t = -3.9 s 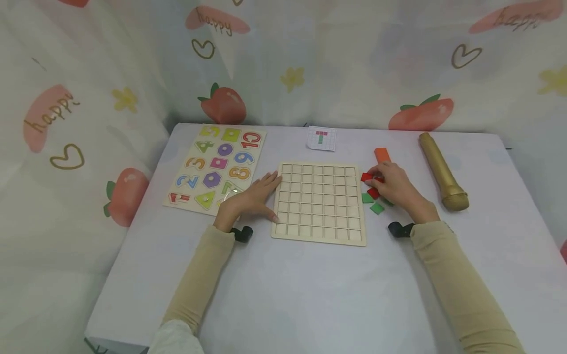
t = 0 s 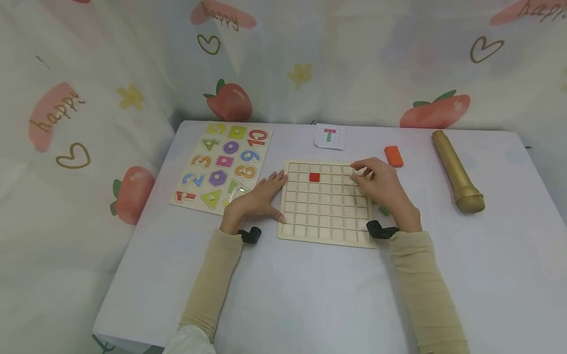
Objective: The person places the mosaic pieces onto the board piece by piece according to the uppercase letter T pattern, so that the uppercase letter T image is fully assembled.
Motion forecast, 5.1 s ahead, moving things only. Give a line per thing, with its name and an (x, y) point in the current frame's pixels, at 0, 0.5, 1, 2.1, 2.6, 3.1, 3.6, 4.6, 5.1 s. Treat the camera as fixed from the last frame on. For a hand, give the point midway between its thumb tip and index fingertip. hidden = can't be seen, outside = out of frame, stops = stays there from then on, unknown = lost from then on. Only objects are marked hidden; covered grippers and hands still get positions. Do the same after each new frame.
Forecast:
red square tile: (389, 182) (389, 182) (389, 182) (388, 182) (389, 181) (385, 179) (370, 177) (333, 176) (325, 177)
right hand: (361, 173) (379, 175) (397, 179) (399, 184) (399, 183) (396, 181) (381, 179) (343, 177) (336, 178)

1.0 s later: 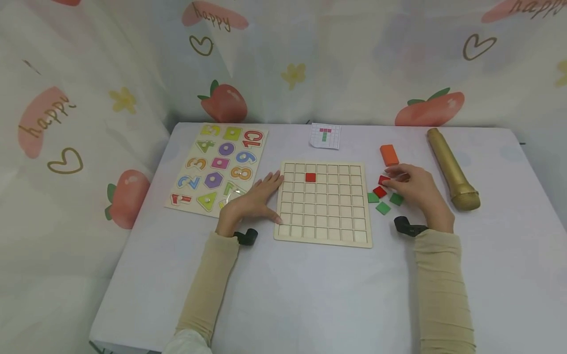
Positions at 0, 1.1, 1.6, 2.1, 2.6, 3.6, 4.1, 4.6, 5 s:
red square tile: (384, 181) (384, 181) (384, 180) (381, 178) (366, 176) (328, 176) (321, 177) stops
right hand: (393, 177) (395, 183) (395, 182) (392, 180) (377, 178) (339, 177) stops

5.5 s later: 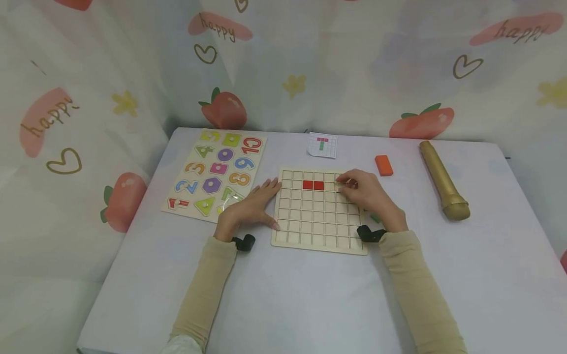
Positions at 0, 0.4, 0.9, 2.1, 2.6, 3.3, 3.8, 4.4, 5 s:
red square tile: hidden hidden hidden (378, 200) (374, 193) (348, 186) (336, 184) (329, 185) (329, 186)
right hand: (349, 185) (363, 188) (378, 193) (386, 201) (382, 194) (357, 188) (345, 186) (337, 185) (338, 186)

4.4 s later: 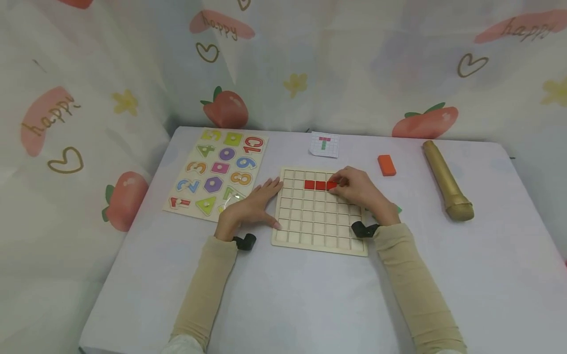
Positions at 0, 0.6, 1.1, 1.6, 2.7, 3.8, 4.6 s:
green square tile: (370, 207) (370, 207) (370, 207) (370, 207) (370, 205) (372, 197) (364, 191)
right hand: (339, 185) (340, 186) (348, 187) (367, 187) (379, 205) (382, 198) (373, 192)

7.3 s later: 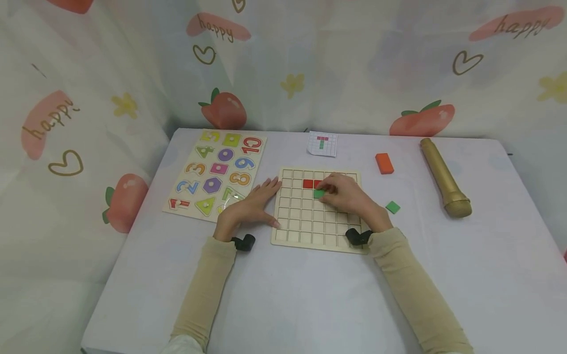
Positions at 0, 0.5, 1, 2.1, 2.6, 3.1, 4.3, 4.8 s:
green square tile: hidden hidden hidden (379, 214) (380, 214) (379, 214) (353, 204) (342, 203)
right hand: (328, 194) (331, 193) (350, 193) (387, 210) (388, 215) (388, 215) (364, 206) (352, 205)

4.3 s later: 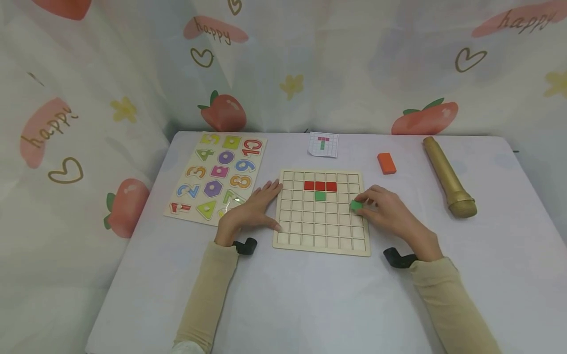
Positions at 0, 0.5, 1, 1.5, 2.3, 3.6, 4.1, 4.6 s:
green square tile: (355, 206) (344, 205) (334, 204) (327, 203) (319, 205) stops
right hand: (365, 207) (354, 206) (344, 205) (336, 205) (330, 206) (359, 205) (382, 205) (400, 206)

